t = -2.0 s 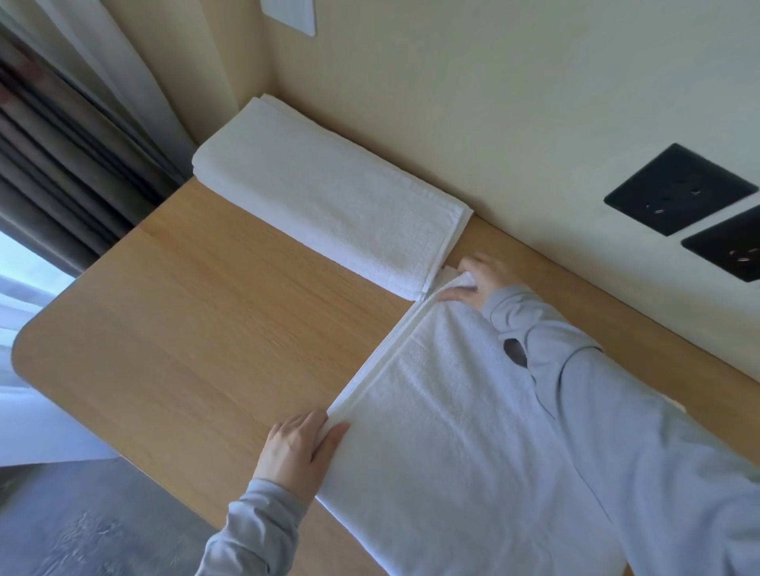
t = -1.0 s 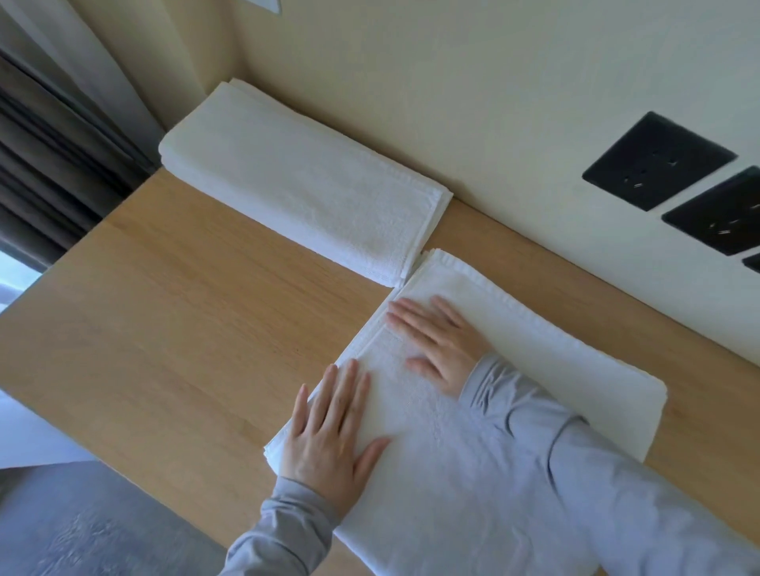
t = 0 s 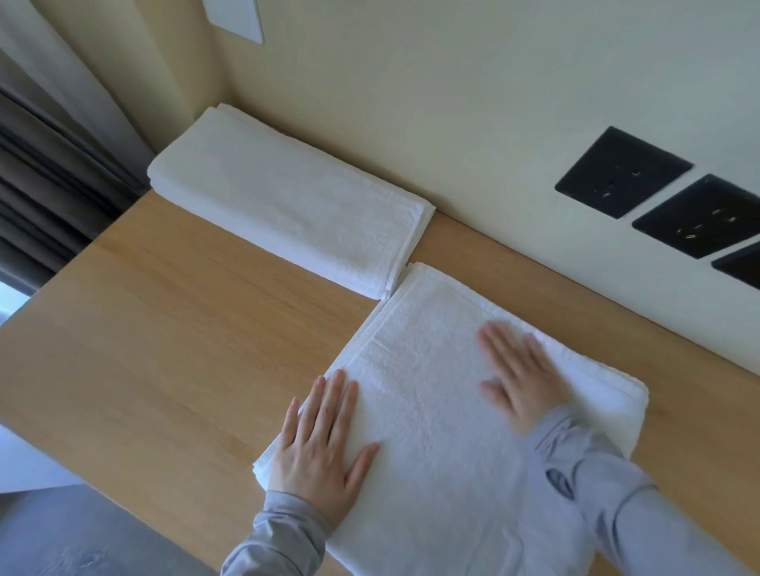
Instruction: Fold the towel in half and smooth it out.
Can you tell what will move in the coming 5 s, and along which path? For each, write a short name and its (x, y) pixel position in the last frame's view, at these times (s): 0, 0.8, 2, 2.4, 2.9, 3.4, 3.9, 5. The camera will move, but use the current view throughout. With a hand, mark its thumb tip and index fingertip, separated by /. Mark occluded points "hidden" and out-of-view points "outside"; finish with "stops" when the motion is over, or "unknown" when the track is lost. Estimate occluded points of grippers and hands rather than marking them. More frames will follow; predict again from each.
white towel with embossed logo: (451, 428) (453, 435) (443, 447) (444, 441) (447, 449) (438, 442) (567, 476) (600, 508)
left hand: (373, 441)/(348, 387) (372, 438)/(347, 384) outside/(517, 540) outside/(422, 536) (347, 513)/outside outside (467, 400)/(438, 438) (579, 504)/(557, 443)
right hand: (480, 374)/(481, 333) (416, 538)/(415, 471) (593, 371)/(594, 363) (584, 354)/(588, 343) (503, 330)/(520, 315) (505, 339)/(532, 302) (685, 451)/(706, 461) (622, 542)/(625, 494)

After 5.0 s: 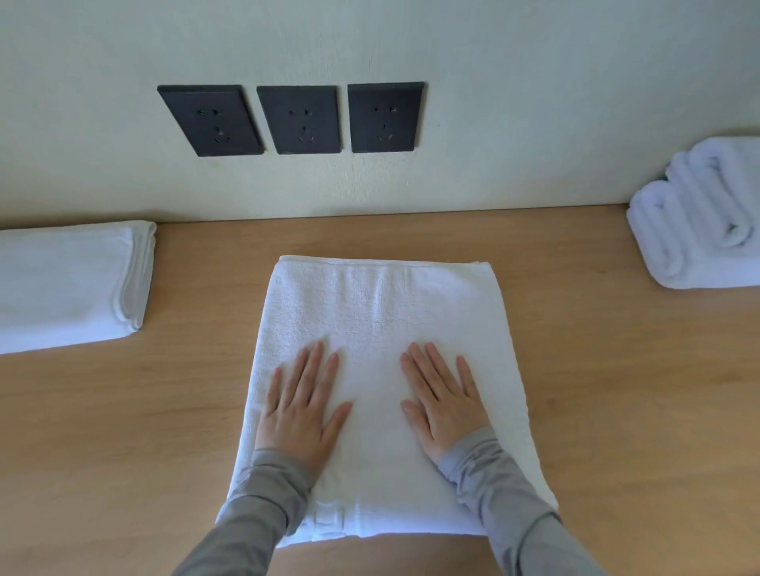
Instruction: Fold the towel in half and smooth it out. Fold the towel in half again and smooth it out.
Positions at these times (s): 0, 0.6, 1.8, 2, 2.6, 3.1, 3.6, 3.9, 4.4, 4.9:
white towel with embossed logo: (382, 386) (386, 392) (389, 334) (387, 329) (380, 332) (385, 331) (383, 329) (381, 326) (384, 334) (387, 335)
left hand: (348, 395)/(333, 357) outside/(290, 460) (260, 286)/(267, 291) (267, 270)/(274, 287) (266, 277)/(246, 276) (386, 320)/(370, 290) (347, 317)/(326, 274) (347, 311)/(324, 263) (349, 364)/(318, 327) (334, 420)/(310, 332)
right hand: (408, 400)/(408, 361) (490, 556)/(477, 455) (489, 264)/(504, 269) (476, 252)/(494, 251) (464, 257)/(491, 257) (390, 307)/(392, 274) (442, 307)/(457, 271) (442, 305)/(458, 262) (430, 348)/(449, 313) (439, 418)/(436, 324)

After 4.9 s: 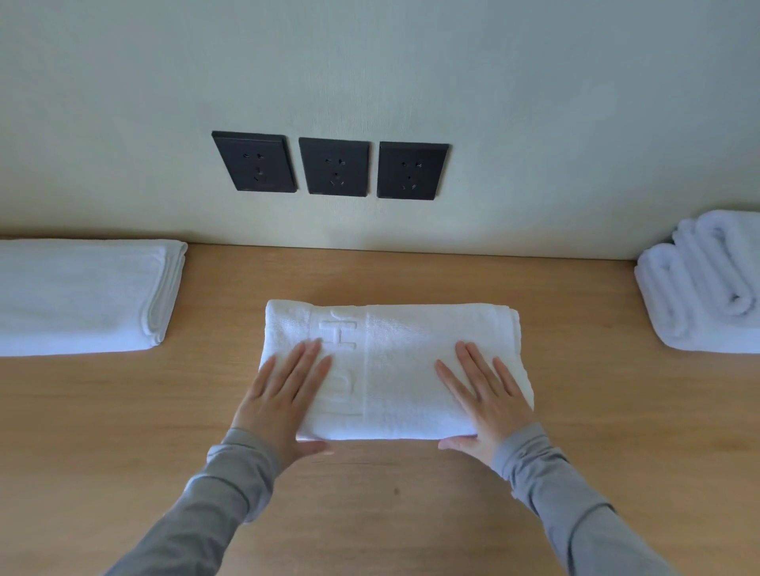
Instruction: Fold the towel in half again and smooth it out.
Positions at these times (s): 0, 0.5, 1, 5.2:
left hand: (337, 451)/(322, 361) (287, 289)/(266, 312) (281, 293)/(278, 305) unknown
right hand: (439, 458)/(443, 365) (488, 302)/(506, 302) (486, 307)/(497, 308) unknown

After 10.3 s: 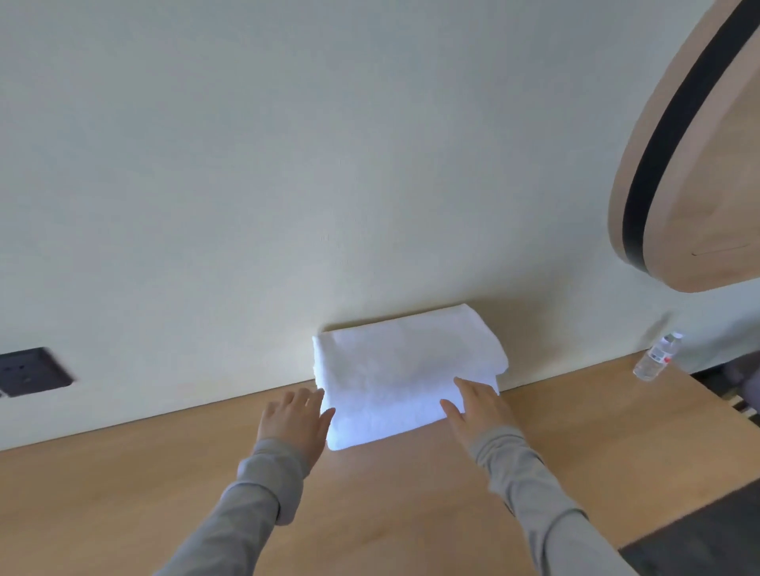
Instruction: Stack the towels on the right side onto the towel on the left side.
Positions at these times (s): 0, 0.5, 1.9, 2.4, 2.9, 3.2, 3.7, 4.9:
plain white folded towel: (408, 356) (408, 356) (391, 341) (202, 368) hidden hidden hidden outside
left hand: (330, 402)/(325, 379) (377, 394)/(363, 423) unknown
right hand: (445, 396)/(456, 375) (461, 388)/(467, 387) (452, 310)/(450, 318) (278, 321)/(270, 331) unknown

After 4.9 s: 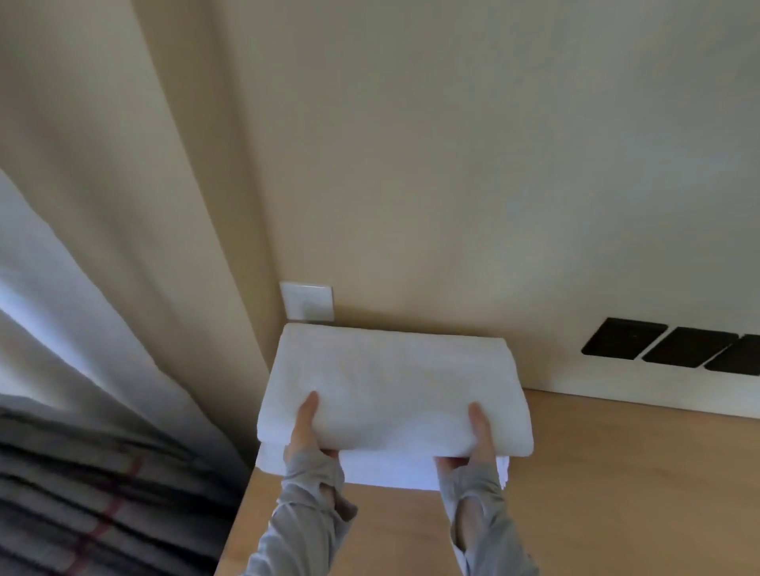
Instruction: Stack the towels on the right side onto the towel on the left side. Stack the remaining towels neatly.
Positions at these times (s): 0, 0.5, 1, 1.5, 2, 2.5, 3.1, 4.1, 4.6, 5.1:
plain white folded towel: (394, 391) (393, 388) (389, 372) (391, 379) (390, 375) (388, 384) (401, 406) hidden hidden hidden
left hand: (321, 391)/(314, 403) (274, 361)/(279, 388) (299, 317)/(286, 326) (301, 332)/(289, 350) (380, 370)/(367, 330) (376, 372)/(365, 338) (670, 348)/(645, 304) outside outside outside

